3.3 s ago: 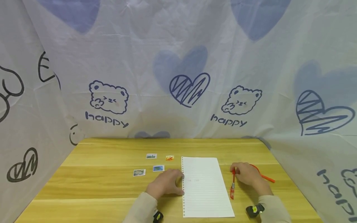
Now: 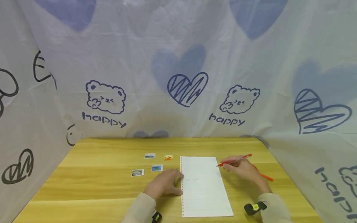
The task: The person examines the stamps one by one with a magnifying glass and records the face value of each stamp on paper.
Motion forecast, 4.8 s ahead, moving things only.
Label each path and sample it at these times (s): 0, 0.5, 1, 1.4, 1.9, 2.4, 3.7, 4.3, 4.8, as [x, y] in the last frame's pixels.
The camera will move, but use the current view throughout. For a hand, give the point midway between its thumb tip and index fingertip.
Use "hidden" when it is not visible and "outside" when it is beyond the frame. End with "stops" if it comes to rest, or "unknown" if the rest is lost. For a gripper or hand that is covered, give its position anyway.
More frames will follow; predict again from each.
red pen: [234, 160] [234, 161] [224, 158] [224, 160] [221, 162] [219, 163] [216, 168] stops
right hand: [219, 161] [216, 160] [207, 158] [205, 161] [203, 163] [202, 167] [200, 173] stops

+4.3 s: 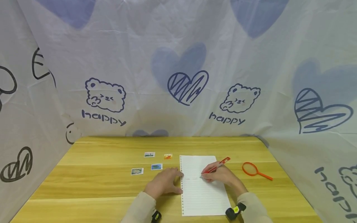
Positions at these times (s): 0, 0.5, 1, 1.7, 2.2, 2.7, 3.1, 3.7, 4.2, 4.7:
red pen: [215, 167] [216, 167] [216, 167] [217, 166] [217, 166] [217, 167] [216, 166] [217, 166] [220, 164] [226, 167]
right hand: [200, 172] [200, 172] [201, 171] [202, 171] [201, 171] [202, 171] [201, 172] [201, 172] [206, 167] [214, 163]

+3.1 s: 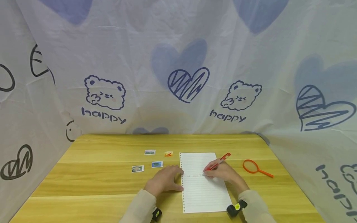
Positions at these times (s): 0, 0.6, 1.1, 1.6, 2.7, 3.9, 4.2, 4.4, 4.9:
red pen: [217, 164] [217, 164] [221, 162] [227, 165] [234, 173] [232, 179] stops
right hand: [202, 169] [201, 170] [207, 165] [215, 161] [228, 162] stops

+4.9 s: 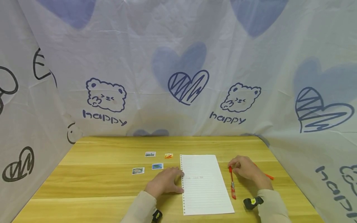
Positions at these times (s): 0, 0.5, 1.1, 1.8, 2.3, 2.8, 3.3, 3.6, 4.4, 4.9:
orange magnifying glass: [268, 177] [268, 177] [268, 177] [268, 177] [257, 173] [256, 173] [246, 165] [229, 160] [187, 147] [171, 147]
left hand: [182, 180] [182, 179] [182, 179] [168, 170] [151, 159] [145, 151] [147, 151] stops
right hand: [227, 166] [229, 163] [240, 163] [254, 166] [254, 169] [254, 170] [245, 163] [230, 158] [191, 146] [176, 146]

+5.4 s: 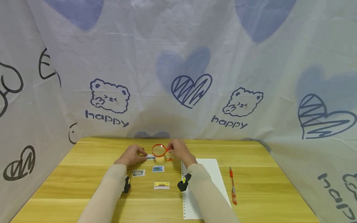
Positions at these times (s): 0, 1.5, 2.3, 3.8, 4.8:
orange magnifying glass: [166, 151] [163, 156] [166, 155] [222, 159] [251, 170]
right hand: [168, 149] [165, 154] [169, 153] [222, 158] [249, 168]

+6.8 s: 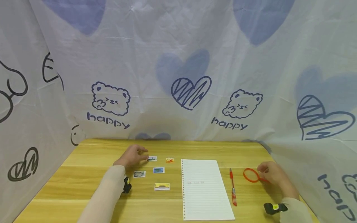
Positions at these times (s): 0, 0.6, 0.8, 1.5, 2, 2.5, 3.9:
red pen: [233, 187] [233, 187] [233, 187] [233, 188] [232, 188] [230, 185] [226, 161]
left hand: [150, 152] [170, 166] [177, 172] [185, 181] stops
right hand: [253, 170] [234, 170] [231, 172] [227, 175] [228, 175] [228, 175] [222, 167]

